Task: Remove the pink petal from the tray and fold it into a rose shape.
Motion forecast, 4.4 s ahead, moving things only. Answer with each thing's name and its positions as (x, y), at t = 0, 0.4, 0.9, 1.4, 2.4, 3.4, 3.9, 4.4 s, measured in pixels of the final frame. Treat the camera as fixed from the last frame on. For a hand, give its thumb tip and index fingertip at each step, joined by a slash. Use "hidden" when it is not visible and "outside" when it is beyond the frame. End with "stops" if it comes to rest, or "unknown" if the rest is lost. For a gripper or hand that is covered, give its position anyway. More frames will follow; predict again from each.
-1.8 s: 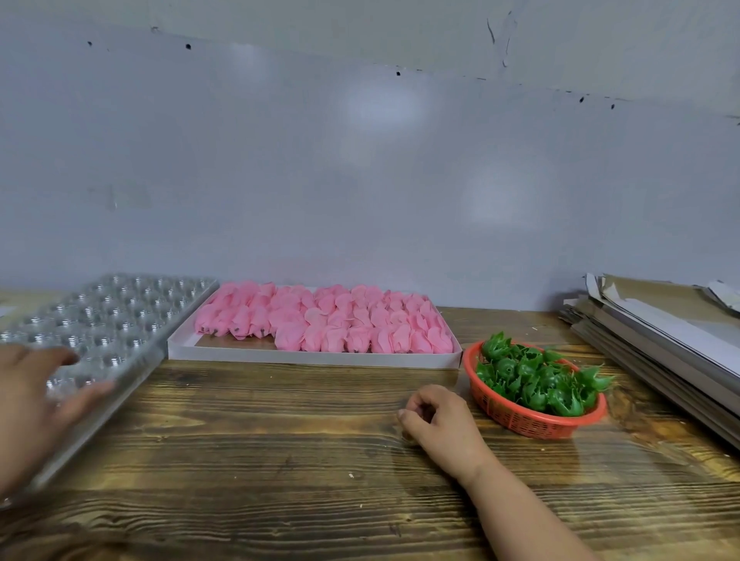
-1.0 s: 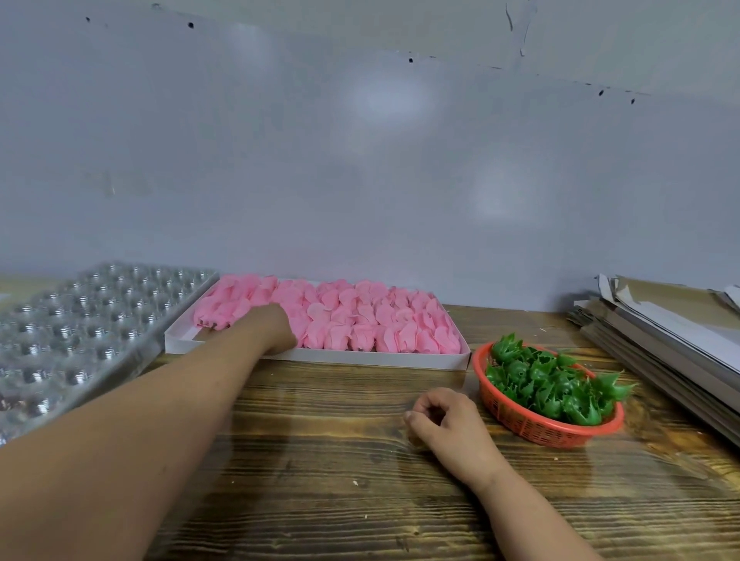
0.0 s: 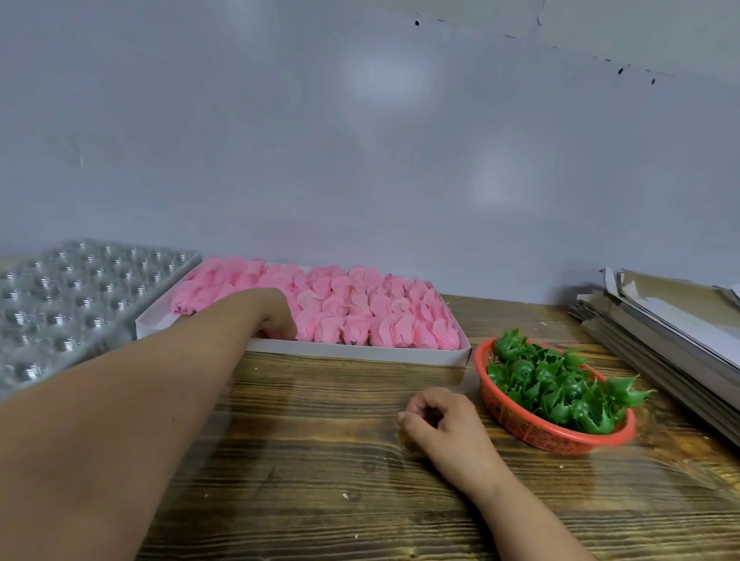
pink petal flower head: (290, 312) (288, 308) (328, 338) (380, 377) (376, 406) (397, 388) (385, 381) (362, 386)
left hand: (287, 337)/(279, 317) (286, 325)/(275, 320) (288, 294)/(273, 279) (389, 380)/(381, 379) (389, 396)/(398, 400) (388, 349)/(415, 400) (417, 384)/(436, 391) (404, 361)/(436, 370)
right hand: (395, 415)/(410, 430) (396, 415)/(411, 429) (396, 415)/(412, 431) (388, 411)/(395, 389) (394, 414)/(384, 392) (423, 385)/(422, 393) (402, 380)/(401, 389) (396, 391)/(395, 406)

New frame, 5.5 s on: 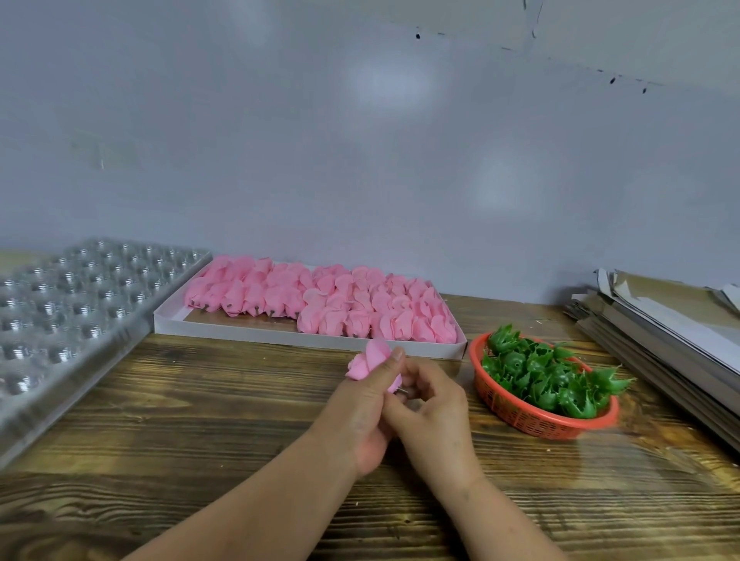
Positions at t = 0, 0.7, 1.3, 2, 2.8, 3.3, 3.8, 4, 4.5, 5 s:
pink petal flower head: (375, 364) (371, 375) (371, 376) (378, 399) (379, 399) (379, 407) (379, 408) (380, 407) (399, 382) (386, 380)
left hand: (407, 353)/(409, 356) (404, 352)/(417, 368) (392, 347)/(395, 366) (380, 350)/(386, 379) (381, 355)/(385, 382) (385, 352)/(395, 373) (373, 350)/(390, 369) (372, 350)/(390, 367) (398, 341)/(411, 370) (430, 372)/(430, 390)
right hand: (376, 389)/(379, 378) (375, 385)/(376, 396) (372, 400)/(373, 406) (362, 418)/(368, 399) (369, 418)/(360, 427) (368, 409)/(367, 422) (368, 411)/(366, 420) (368, 408)/(365, 417) (400, 383)/(392, 394) (392, 379)/(376, 391)

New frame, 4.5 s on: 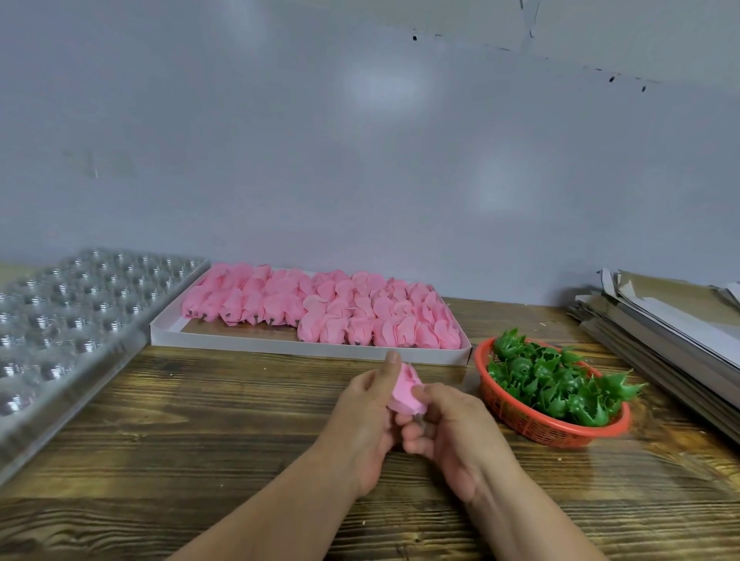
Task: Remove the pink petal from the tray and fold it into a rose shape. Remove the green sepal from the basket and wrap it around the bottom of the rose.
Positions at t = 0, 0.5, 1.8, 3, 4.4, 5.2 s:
pink petal flower head: (405, 392) (391, 391) (374, 385) stops
left hand: (403, 350)/(416, 379) (437, 382)/(436, 400) (407, 370)/(408, 388) stops
right hand: (406, 393)/(397, 405) (397, 390)/(382, 403) (557, 401)/(553, 393) (553, 390)/(579, 408) (573, 357)/(567, 373) (569, 357)/(570, 362)

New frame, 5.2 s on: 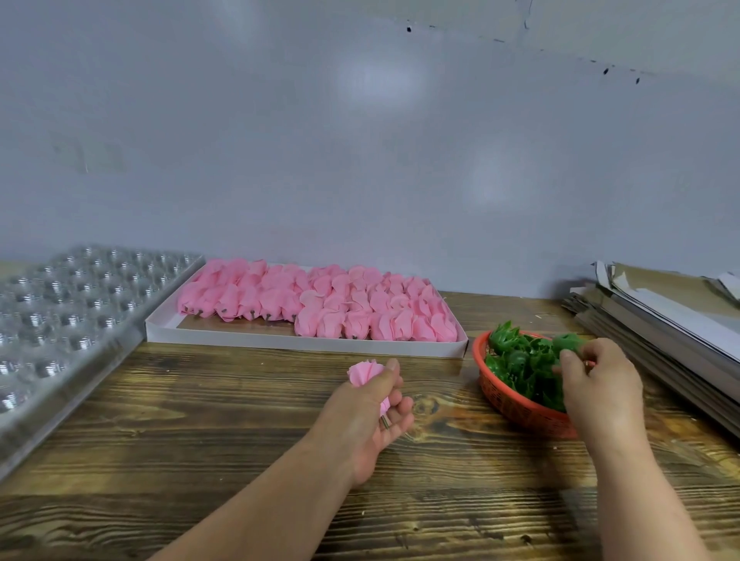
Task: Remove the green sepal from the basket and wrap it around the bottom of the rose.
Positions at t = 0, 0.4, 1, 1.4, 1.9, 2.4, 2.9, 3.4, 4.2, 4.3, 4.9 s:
pink petal flower head: (368, 379) (369, 379) (369, 380) (369, 379) (369, 378) (370, 378) (371, 380) (370, 380) (381, 380) (383, 383) (377, 382)
green plastic sepal: hidden hidden hidden hidden hidden hidden hidden (536, 348) (421, 377) (421, 382) (444, 368)
left hand: (402, 366)/(404, 383) (402, 365)/(404, 382) (403, 364)/(404, 381) (402, 364)/(404, 382) (402, 362)/(404, 382) (403, 363)/(405, 381) (404, 365)/(406, 383) (403, 365)/(405, 385) (417, 367)/(420, 383) (423, 372)/(420, 386) (414, 363)/(421, 380)
right hand: (564, 348)/(566, 353) (558, 347)/(556, 350) (549, 370)/(540, 357) (522, 390)/(510, 377) (549, 351)/(538, 360) (500, 366)/(510, 360) (527, 368)/(522, 377) (558, 345)/(547, 338) (433, 377)/(406, 363) (432, 384)/(405, 363) (441, 385)/(423, 368)

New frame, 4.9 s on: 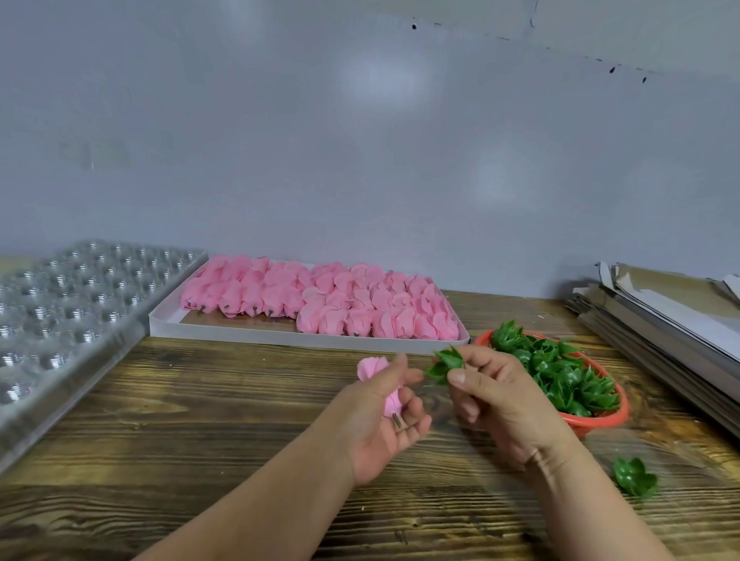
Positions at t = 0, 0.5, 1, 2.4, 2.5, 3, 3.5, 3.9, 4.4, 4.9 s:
pink petal flower head: (378, 378) (351, 362) (372, 361) (384, 358) (380, 361) (386, 366) stops
green plastic sepal: (445, 365) (411, 397) (397, 407) (405, 386) (407, 381) (414, 379) (415, 380) (406, 381) (409, 377) (403, 376)
left hand: (415, 360)/(423, 377) (349, 321)/(371, 345) (381, 328)/(408, 359) (384, 333)/(404, 342) (382, 334)/(405, 349) (387, 341)/(409, 356) (396, 345)/(410, 353) (380, 338)/(405, 355) (387, 341)/(406, 361) (385, 342)/(413, 368)
right hand: (442, 382)/(425, 365) (403, 413)/(405, 409) (393, 429)/(395, 410) (406, 400)/(393, 384) (408, 396)/(399, 378) (413, 379)/(398, 367) (414, 370)/(390, 369) (416, 372)/(397, 375) (417, 375)/(404, 384) (411, 381)/(400, 384)

